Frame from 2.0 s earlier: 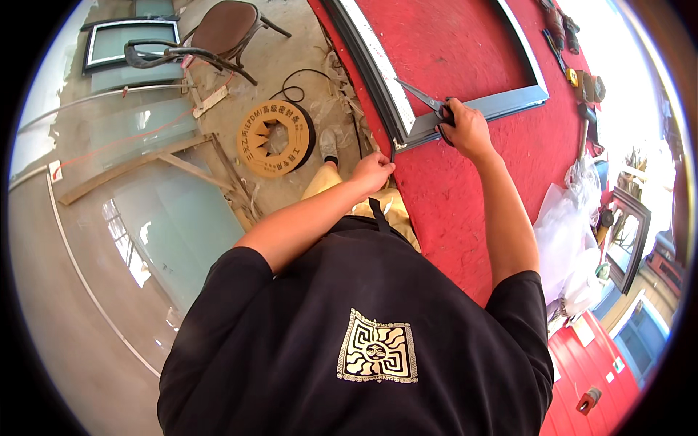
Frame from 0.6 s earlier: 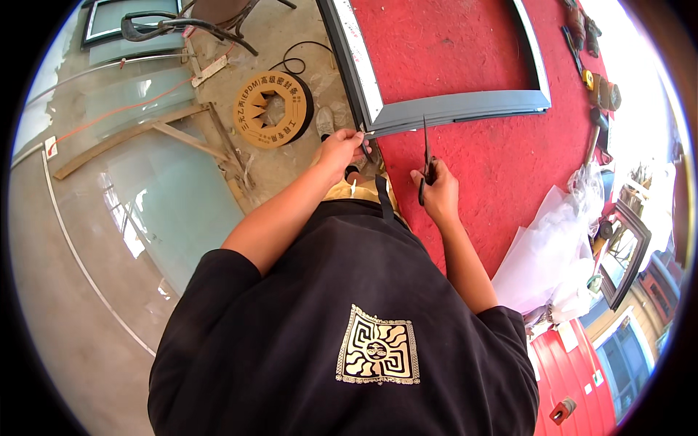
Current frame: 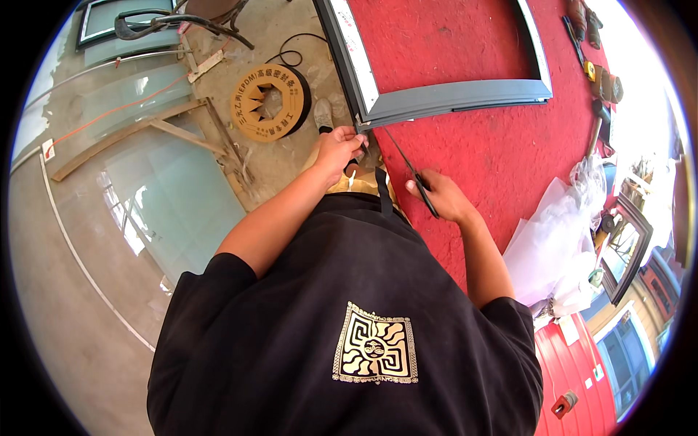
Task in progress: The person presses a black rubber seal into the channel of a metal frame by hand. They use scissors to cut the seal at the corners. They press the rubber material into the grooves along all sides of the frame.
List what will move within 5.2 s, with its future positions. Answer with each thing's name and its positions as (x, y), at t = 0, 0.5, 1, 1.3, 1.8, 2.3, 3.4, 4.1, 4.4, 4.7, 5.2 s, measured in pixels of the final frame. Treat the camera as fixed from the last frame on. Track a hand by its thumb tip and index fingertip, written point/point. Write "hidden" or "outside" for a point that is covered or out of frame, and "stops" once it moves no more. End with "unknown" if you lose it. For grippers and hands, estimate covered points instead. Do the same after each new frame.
black-handled scissors: (416, 175) (401, 169) (400, 166) (400, 165) (400, 165) (400, 164) (401, 165) (403, 165) (416, 164) (414, 164) (398, 166)
black rubber seal strip: (363, 146) (364, 147) (363, 146) (363, 146) (362, 143) (362, 143) (361, 141) (362, 136) (357, 131) (359, 132) (347, 122)
left hand: (361, 133)/(360, 129) (360, 135)/(359, 129) (360, 135)/(360, 130) (360, 135)/(359, 129) (363, 134)/(360, 129) (363, 134)/(359, 129) (363, 134)/(360, 129) (365, 135)/(361, 131) (355, 133)/(354, 126) (357, 136)/(351, 132) (339, 124)/(341, 123)
right hand: (406, 181)/(422, 186) (400, 178)/(420, 177) (396, 176)/(418, 172) (396, 175)/(418, 172) (397, 174)/(419, 173) (397, 174)/(420, 173) (397, 173)/(420, 175) (398, 176)/(425, 175) (406, 170)/(429, 177) (405, 169)/(426, 181) (396, 167)/(414, 188)

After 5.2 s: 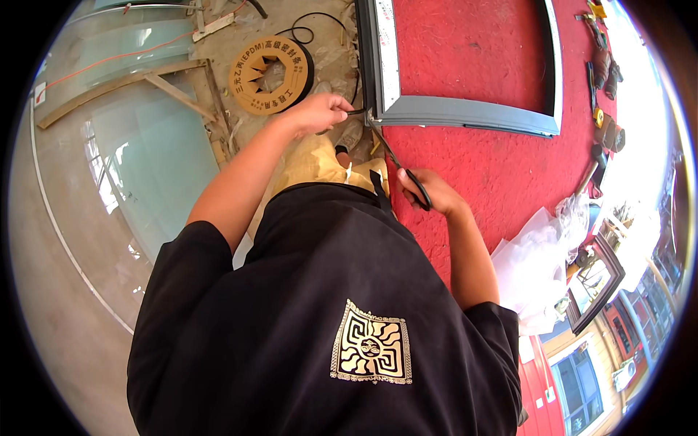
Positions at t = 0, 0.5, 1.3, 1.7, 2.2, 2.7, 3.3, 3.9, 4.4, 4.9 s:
black-handled scissors: (399, 168) (393, 161) (394, 156) stops
right hand: (398, 169)/(409, 192) (388, 159)/(396, 188) (388, 153)/(401, 181) (389, 152)/(402, 179) (395, 149)/(401, 176) (395, 150)/(401, 175) (395, 149)/(401, 175) (389, 156)/(402, 176) stops

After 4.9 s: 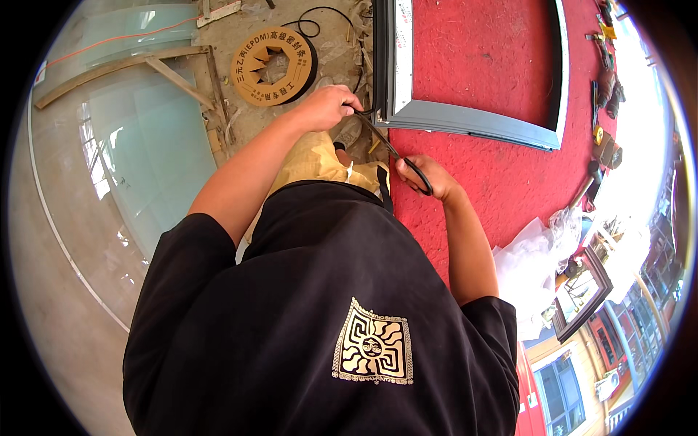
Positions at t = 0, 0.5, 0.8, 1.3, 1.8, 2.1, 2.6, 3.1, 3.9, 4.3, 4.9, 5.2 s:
black-handled scissors: (398, 156) (420, 176) (443, 180) stops
black rubber seal strip: (358, 111) (360, 114) (358, 128) (376, 132) (375, 131) (369, 141) (377, 147) (387, 142) (390, 134) (387, 128) (392, 125) (393, 125)
left hand: (353, 110)/(358, 107) (352, 115)/(356, 110) (360, 126)/(363, 121) (374, 130)/(374, 126) (375, 131)/(374, 127) (374, 130)/(372, 126) (377, 128)/(371, 126) (378, 121)/(373, 120) (377, 115)/(373, 115) (371, 119)/(373, 119) (382, 126)/(376, 119) (382, 125)/(375, 120)
right hand: (397, 157)/(406, 179) (411, 182)/(428, 188) (447, 193)/(457, 186) (381, 127)/(385, 129) (382, 127)/(381, 125) (384, 150)/(387, 151) (371, 159)/(383, 145) (390, 150)/(395, 147) (398, 141)/(403, 140) (397, 132)/(400, 134) (401, 128)/(406, 127) (401, 128)/(407, 127)

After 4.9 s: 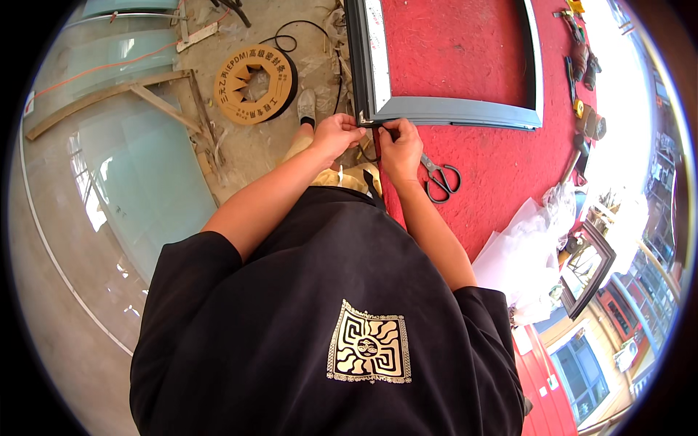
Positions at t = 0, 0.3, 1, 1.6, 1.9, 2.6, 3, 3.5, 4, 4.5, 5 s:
black rubber seal strip: (375, 125) (377, 126) (376, 125) (370, 126) (369, 126) (372, 125) (372, 125) (373, 125) (374, 126) (385, 159) (431, 138)
left hand: (366, 128)/(359, 122) (365, 127)/(359, 123) (365, 124)/(357, 122) (359, 119)/(358, 122) (359, 118)/(358, 122) (360, 110)/(358, 113) (359, 104)/(356, 105) (365, 124)/(361, 120) (366, 124)/(360, 120) (366, 123)/(359, 114) (369, 127)/(364, 120)
right hand: (384, 127)/(389, 125) (384, 127)/(390, 125) (378, 124)/(384, 124) (375, 122)/(383, 125) (373, 122)/(385, 127) (365, 124)/(387, 124) (366, 123)/(387, 124) (377, 121)/(388, 123) (375, 126)/(388, 126) (389, 194)/(391, 204) (455, 147)/(456, 149)

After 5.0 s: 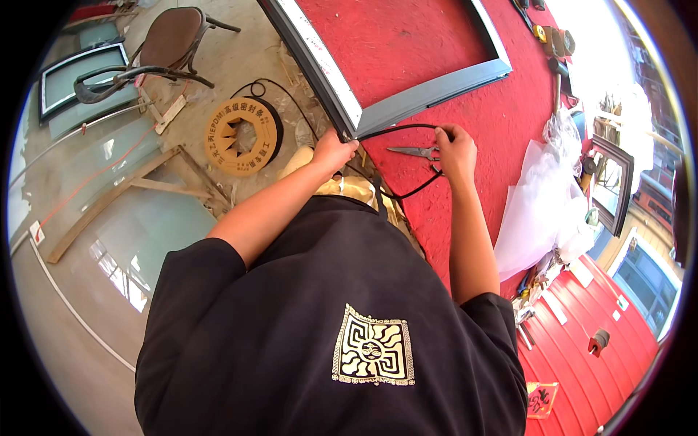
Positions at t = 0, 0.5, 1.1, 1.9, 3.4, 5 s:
black-handled scissors: (425, 154) (425, 154) (425, 154) (425, 154) (425, 154) (461, 195)
black rubber seal strip: (414, 126) (408, 117) (406, 115) (406, 112) (443, 130) (435, 125)
left hand: (356, 139)/(350, 135) (361, 139)/(350, 133) (361, 132)/(350, 130) (365, 127)/(344, 122) (424, 123)/(425, 118) (428, 103)/(435, 99)
right hand: (439, 127)/(441, 127) (423, 110)/(429, 110) (416, 110)/(424, 108) (419, 108)/(428, 101) (463, 134)/(461, 133) (445, 201)/(448, 200)

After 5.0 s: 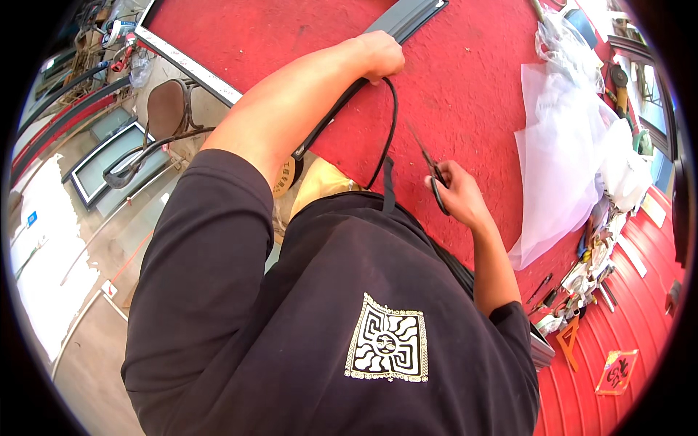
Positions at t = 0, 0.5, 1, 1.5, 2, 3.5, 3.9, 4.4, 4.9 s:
black-handled scissors: (432, 167) (401, 130) (397, 123) (396, 122) (396, 123) (460, 133) stops
black rubber seal strip: (393, 96) (395, 90) (396, 89) (397, 88) (397, 88) (385, 156) (325, 166) (322, 132) (364, 115)
left hand: (373, 78)/(379, 69) (380, 80)/(383, 71) (380, 79)/(384, 71) (382, 79)/(384, 71) (383, 80)/(385, 71) (382, 156)/(383, 144) (344, 183)/(351, 173) (331, 151)/(337, 146) (343, 131)/(352, 109)
right hand: (426, 177)/(438, 173) (393, 131)/(412, 145) (390, 125)/(408, 142) (389, 125)/(408, 141) (388, 125)/(408, 140) (386, 165)/(392, 168) (340, 133)/(343, 134) (359, 83)/(367, 81) (368, 79)/(377, 73)

